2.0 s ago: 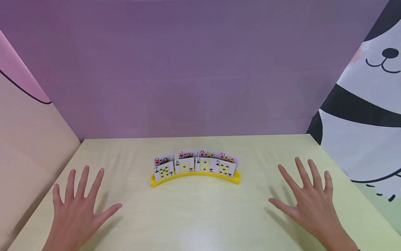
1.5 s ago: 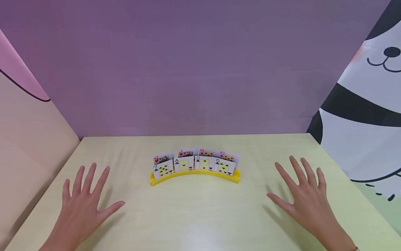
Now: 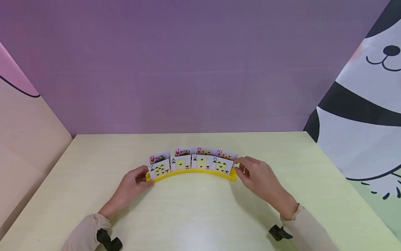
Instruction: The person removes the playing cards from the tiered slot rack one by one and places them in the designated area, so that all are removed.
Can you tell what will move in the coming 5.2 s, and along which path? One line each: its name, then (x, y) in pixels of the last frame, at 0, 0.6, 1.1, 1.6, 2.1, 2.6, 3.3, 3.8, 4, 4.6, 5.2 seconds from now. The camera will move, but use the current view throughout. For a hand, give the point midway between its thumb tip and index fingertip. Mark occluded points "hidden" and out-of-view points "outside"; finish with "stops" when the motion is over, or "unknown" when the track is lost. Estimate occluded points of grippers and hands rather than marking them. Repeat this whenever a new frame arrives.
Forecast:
five of clubs playing card: (221, 166) (222, 168) (224, 167) (228, 164) (233, 158) (245, 150) (249, 137) (245, 126) (244, 125) (240, 137) (238, 147)
right hand: (241, 166) (238, 169) (241, 166) (244, 162) (249, 157) (261, 149) (264, 135) (260, 124) (258, 122) (249, 135) (247, 145)

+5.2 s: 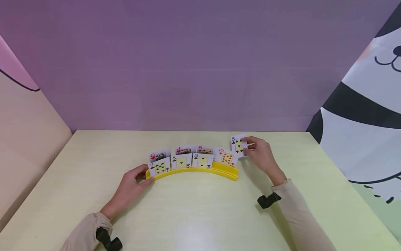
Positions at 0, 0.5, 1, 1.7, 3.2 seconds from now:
right hand: (249, 144) (248, 151) (249, 152) (249, 151) (236, 141)

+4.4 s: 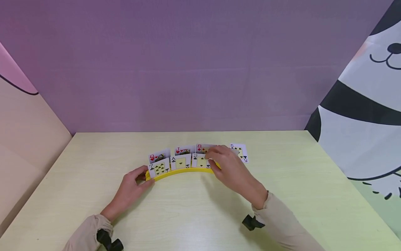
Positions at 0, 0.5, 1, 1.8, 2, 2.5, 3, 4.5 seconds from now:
two of spades playing card: (202, 162) (202, 163) (202, 163) (203, 158) (204, 157) (208, 154) (212, 152) (242, 136)
right hand: (215, 160) (214, 165) (214, 166) (214, 163) (216, 161) (219, 155) (224, 152) (253, 133)

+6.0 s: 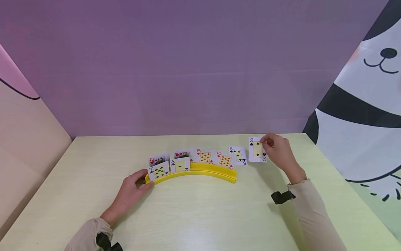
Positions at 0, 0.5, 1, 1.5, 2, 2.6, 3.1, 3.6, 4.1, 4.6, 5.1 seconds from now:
right hand: (268, 142) (265, 150) (260, 152) (260, 152) (261, 147) (251, 140) (246, 140) (227, 150) (216, 160) (216, 162) (213, 162)

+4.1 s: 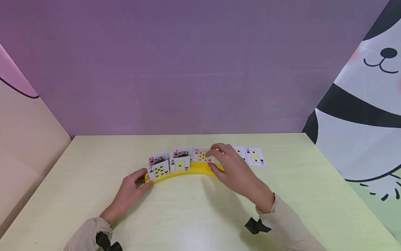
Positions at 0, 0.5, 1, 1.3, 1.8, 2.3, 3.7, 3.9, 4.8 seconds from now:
ace of clubs playing card: (180, 165) (180, 165) (180, 165) (180, 165) (180, 166) (180, 168) (197, 179) (207, 177) (243, 157)
right hand: (216, 160) (216, 162) (213, 161) (203, 169) (196, 173) (195, 176) (209, 174) (219, 173) (255, 153)

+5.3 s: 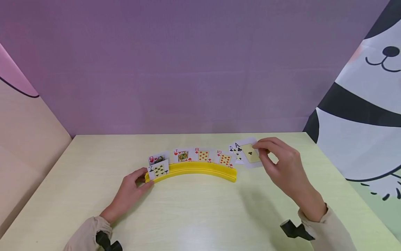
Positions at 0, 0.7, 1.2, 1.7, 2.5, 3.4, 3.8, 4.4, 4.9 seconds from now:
ace of clubs playing card: (250, 153) (261, 149) (269, 148) (272, 150) (276, 152) (274, 158) stops
right hand: (263, 150) (272, 145) (278, 145) (282, 145) (288, 148) (281, 158) (278, 158) (277, 157) (275, 154)

